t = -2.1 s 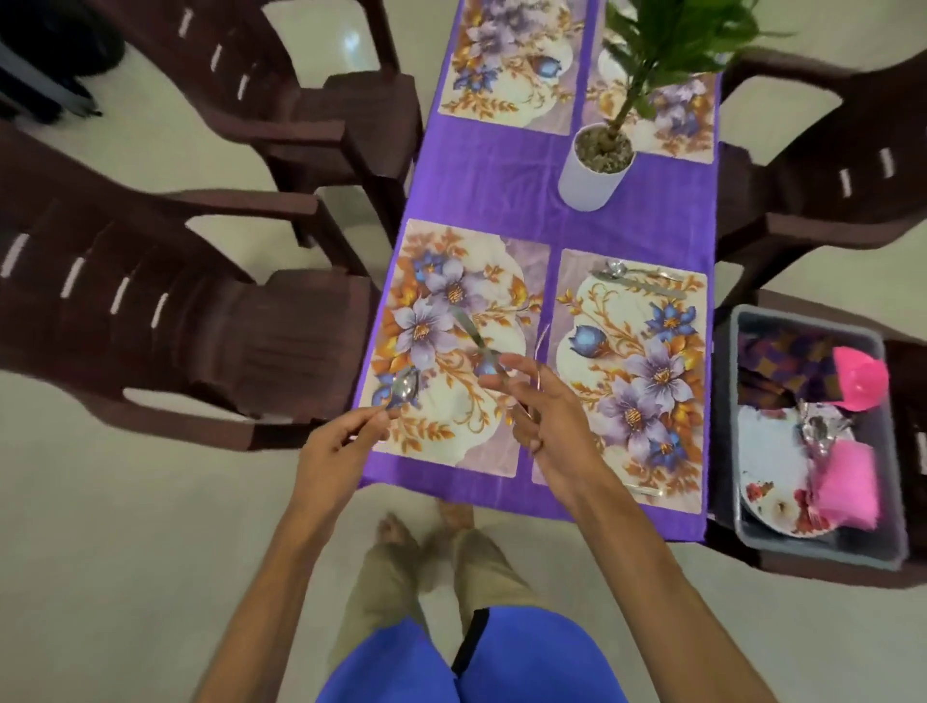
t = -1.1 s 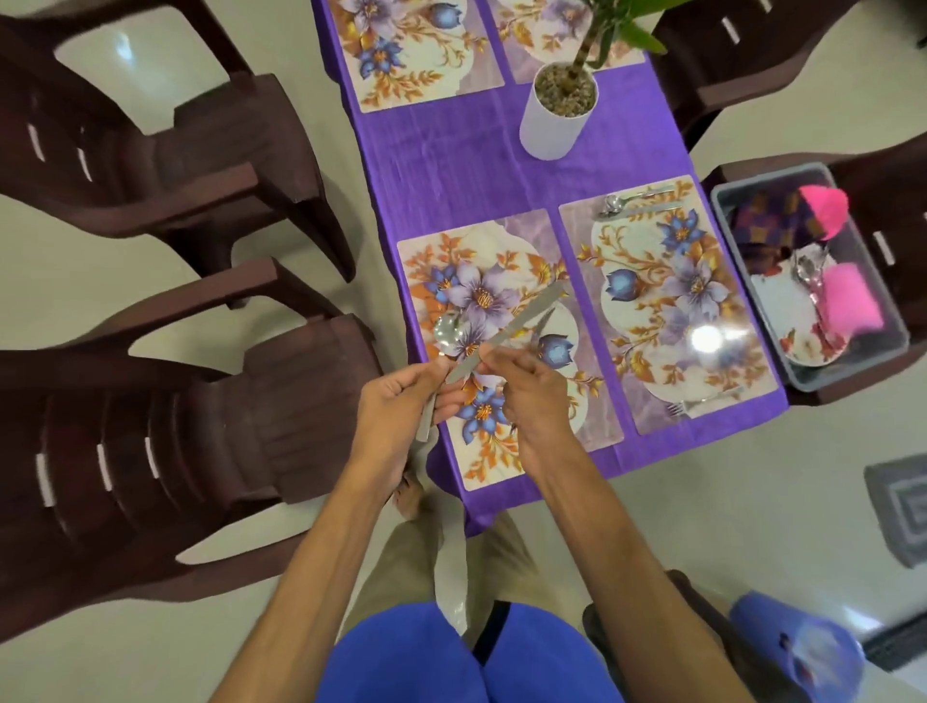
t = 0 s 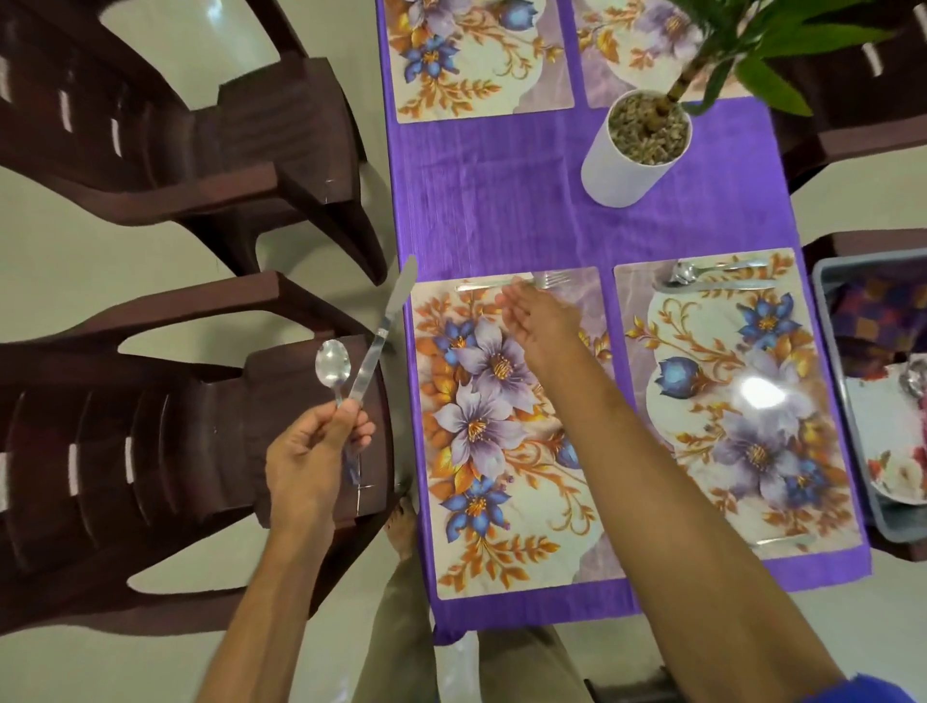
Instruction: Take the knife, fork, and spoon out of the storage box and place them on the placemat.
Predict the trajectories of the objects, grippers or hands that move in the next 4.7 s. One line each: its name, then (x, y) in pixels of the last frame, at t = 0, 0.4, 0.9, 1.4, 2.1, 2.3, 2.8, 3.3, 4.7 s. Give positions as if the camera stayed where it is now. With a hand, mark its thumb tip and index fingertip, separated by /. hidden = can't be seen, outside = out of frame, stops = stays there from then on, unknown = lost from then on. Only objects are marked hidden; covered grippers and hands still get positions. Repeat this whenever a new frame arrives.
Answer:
steel spoon: (342, 401) (323, 397) (321, 401) (433, 461) (413, 523) (422, 532) (438, 537) (461, 551) (547, 570)
steel table knife: (377, 345) (360, 340) (363, 342) (506, 424) (538, 516) (540, 514) (535, 521) (524, 535) (528, 535)
left hand: (347, 407)/(353, 401) (329, 402)/(335, 394) (327, 407)/(334, 399) (432, 481)/(440, 480) (407, 537)/(412, 538) (407, 543)/(415, 546) (422, 547)/(428, 553) (445, 573)/(456, 571) (481, 566)/(470, 567)
right hand: (508, 287)/(509, 289) (507, 290)/(499, 295) (511, 295)/(503, 302) (516, 438)/(505, 428) (529, 524)/(536, 531) (529, 519)/(539, 525) (528, 528)/(535, 531) (573, 537)/(539, 548) (624, 563)/(623, 561)

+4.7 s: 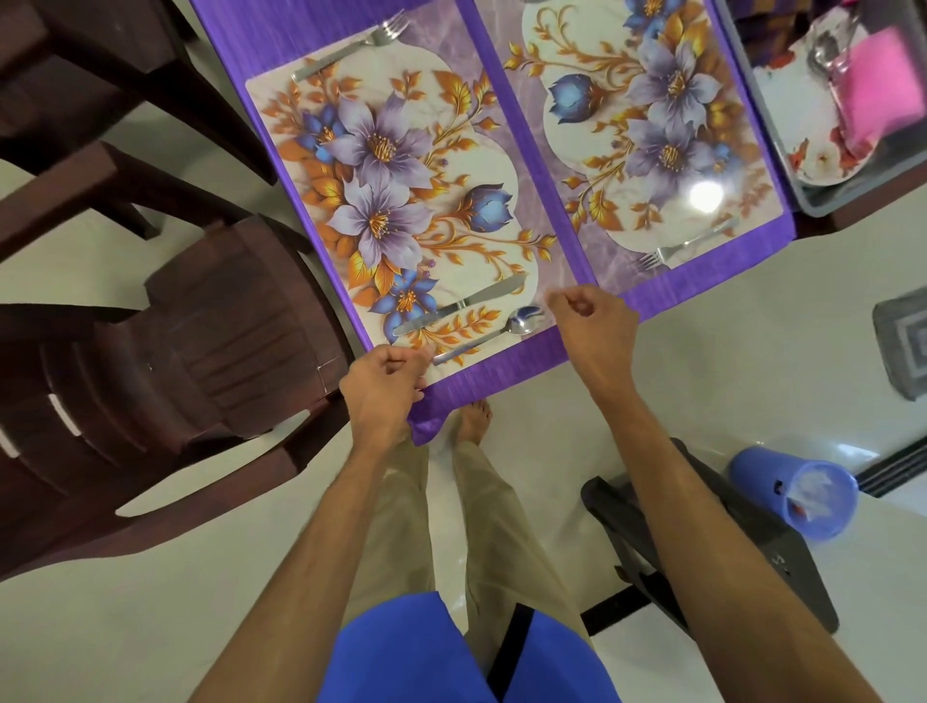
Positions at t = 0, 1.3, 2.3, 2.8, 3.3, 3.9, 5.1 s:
steel table knife: (461, 304) (457, 300) (461, 302) (473, 301) (477, 308) (479, 312) (479, 316)
left hand: (424, 347)/(416, 355) (406, 326)/(401, 322) (394, 317)/(406, 330) (414, 319)/(419, 335) (411, 326)/(401, 332) (409, 329)/(393, 340) (451, 315)/(448, 310)
right hand: (555, 291)/(558, 296) (515, 281)/(514, 274) (517, 261)/(519, 268) (531, 265)/(532, 257) (536, 278)/(535, 274) (545, 278)/(545, 270) (696, 257)/(699, 245)

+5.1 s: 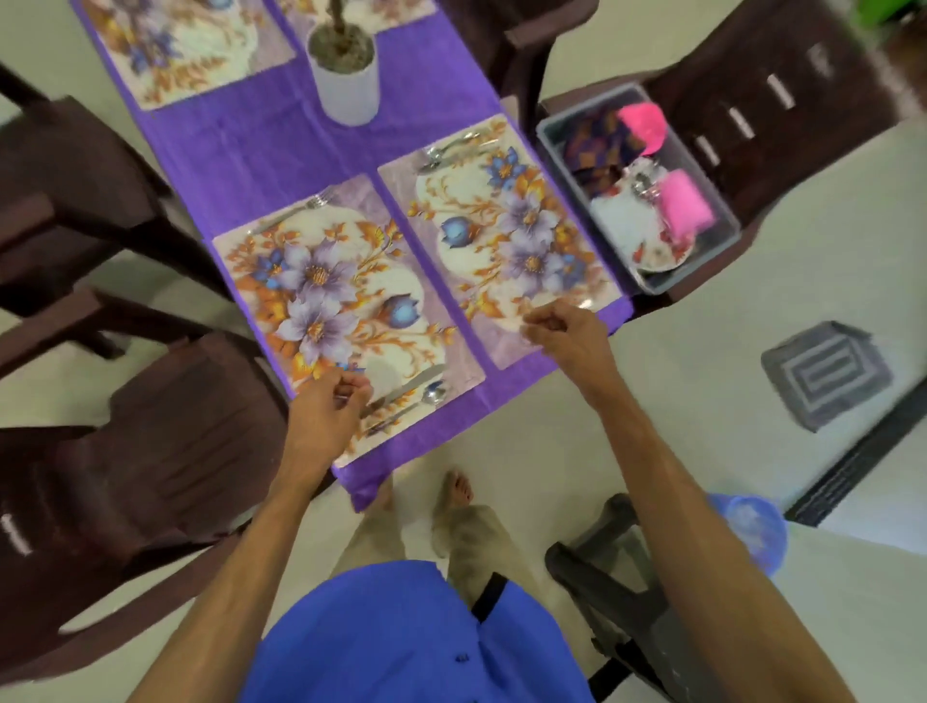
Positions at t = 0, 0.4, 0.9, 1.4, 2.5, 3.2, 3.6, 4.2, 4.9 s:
steel fork: hidden hidden hidden hidden (671, 161) (663, 183) (660, 191) (657, 202) (662, 208)
steel spoon: hidden hidden hidden hidden (656, 160) (675, 147) (674, 148) (679, 157) (655, 197)
steel table knife: hidden hidden hidden hidden hidden hidden (670, 163) (660, 170) (651, 178)
left hand: (364, 393)/(363, 389) (569, 312)/(562, 310) (682, 256)/(681, 253) (681, 160)/(682, 174) (660, 201)/(664, 204) (667, 175)/(664, 174) (659, 195)/(656, 190) (668, 212)/(663, 195) (661, 195)/(660, 199)
right hand: (528, 334)/(530, 327) (694, 292)/(688, 293) (791, 213)/(783, 219) (742, 148)/(729, 153) (675, 151)/(674, 154) (688, 148)/(683, 155) (694, 151)/(684, 158) (692, 165)/(684, 171) (666, 162)/(651, 164)

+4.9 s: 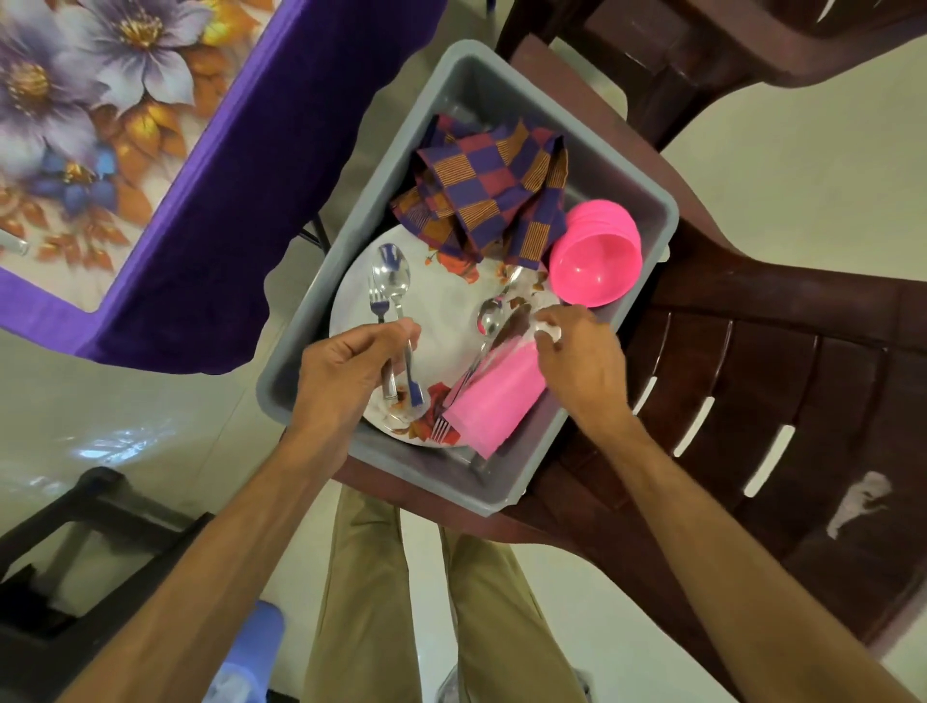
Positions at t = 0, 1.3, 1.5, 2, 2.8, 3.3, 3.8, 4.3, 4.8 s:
steel fork: (384, 341) (359, 354) (357, 357) (256, 529) hidden hidden hidden hidden hidden
steel spoon: (401, 316) (376, 334) (380, 333) (307, 479) hidden hidden hidden hidden hidden
steel table knife: (517, 325) (507, 335) (552, 295) (521, 369) hidden hidden hidden hidden hidden
left hand: (405, 323)/(415, 332) (379, 337)/(391, 345) (380, 348)/(393, 351) (335, 506)/(369, 480) unknown
right hand: (548, 332)/(537, 310) (544, 324)/(540, 311) (590, 280)/(586, 274) (622, 161)/(565, 226) unknown

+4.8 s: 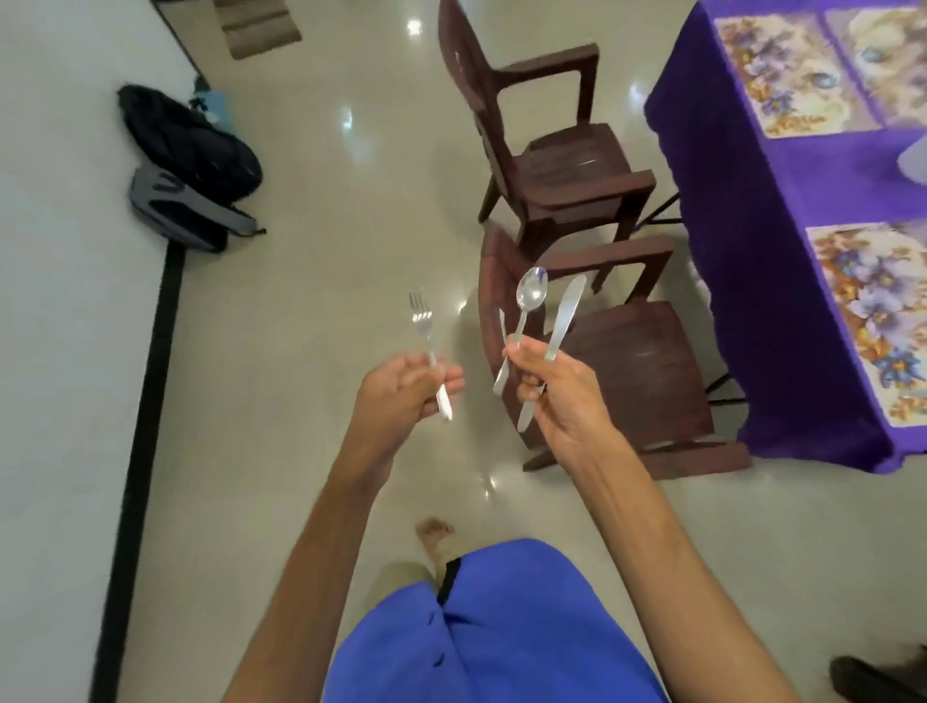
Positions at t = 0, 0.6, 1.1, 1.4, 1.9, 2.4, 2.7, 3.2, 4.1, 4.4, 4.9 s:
steel fork: (432, 355) (410, 165) (507, 68) (536, 2) outside (711, 0) (757, 29) stops
steel spoon: (520, 328) (487, 187) (551, 105) (592, 22) outside (777, 23) (802, 39) (803, 32) (807, 47) (823, 72) (827, 92)
steel table knife: (552, 351) (498, 216) (554, 130) (593, 46) outside (781, 38) (804, 54) (809, 43) (811, 59) (828, 84) (834, 117)
left hand: (442, 372)/(440, 363) (402, 170)/(415, 171) (489, 71)/(490, 89) (516, 8)/(520, 19) outside (685, 1)/(689, 5) (734, 29)/(732, 36) (750, 20)/(738, 30) (772, 34)/(764, 45) (783, 85)/(782, 94) (793, 108)/(795, 112)
right hand: (508, 355)/(508, 350) (471, 206)/(478, 208) (532, 118)/(540, 132) (572, 36)/(581, 54) outside (758, 35)/(759, 46) (784, 54)/(787, 56) (785, 46)/(792, 43) (790, 53)/(788, 63) (807, 82)/(804, 86) (833, 122)/(824, 118)

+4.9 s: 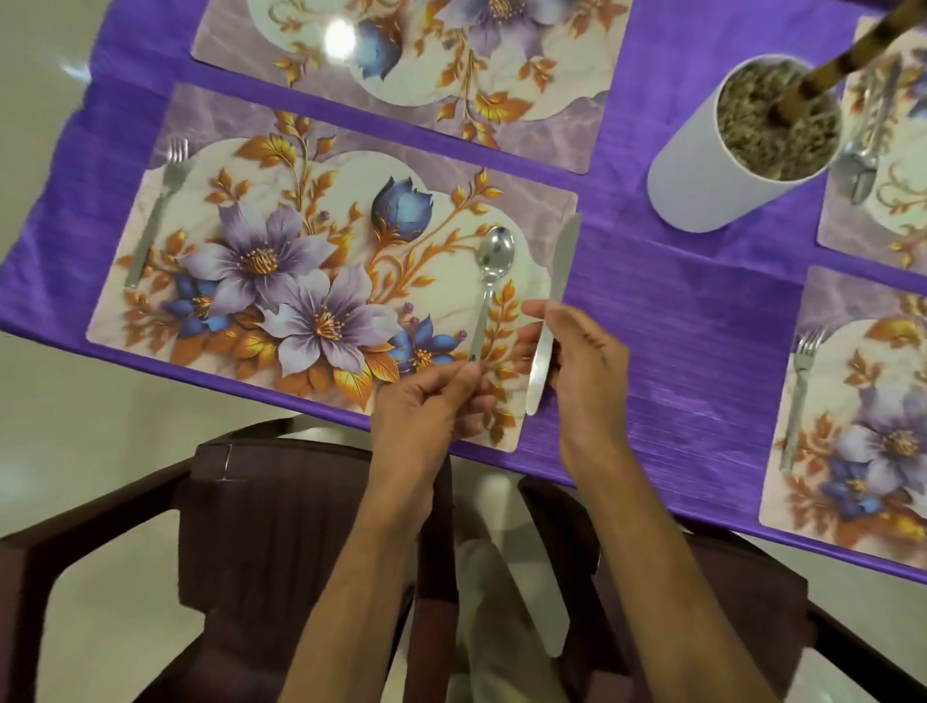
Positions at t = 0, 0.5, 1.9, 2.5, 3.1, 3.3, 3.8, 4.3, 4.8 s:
steel spoon: (485, 297) (455, 282) (538, 304) stops
steel table knife: (552, 313) (509, 314) (495, 318) (500, 323) (500, 323) (498, 326) (489, 317) (445, 330) (468, 359)
left hand: (473, 366)/(481, 363) (440, 360)/(454, 354) (492, 344)/(480, 318) (455, 347)/(439, 318) (406, 390)/(394, 371) (405, 402)/(394, 380) (425, 394)/(414, 375) (415, 378)/(420, 365) (457, 334)/(472, 328)
right hand: (554, 311)/(527, 311) (524, 305)/(514, 304) (532, 322)/(540, 322) (553, 322)/(551, 325) (469, 395)/(498, 358) (466, 392)/(499, 366) (462, 374)/(507, 332) (445, 382)/(446, 380) (465, 438)/(474, 431)

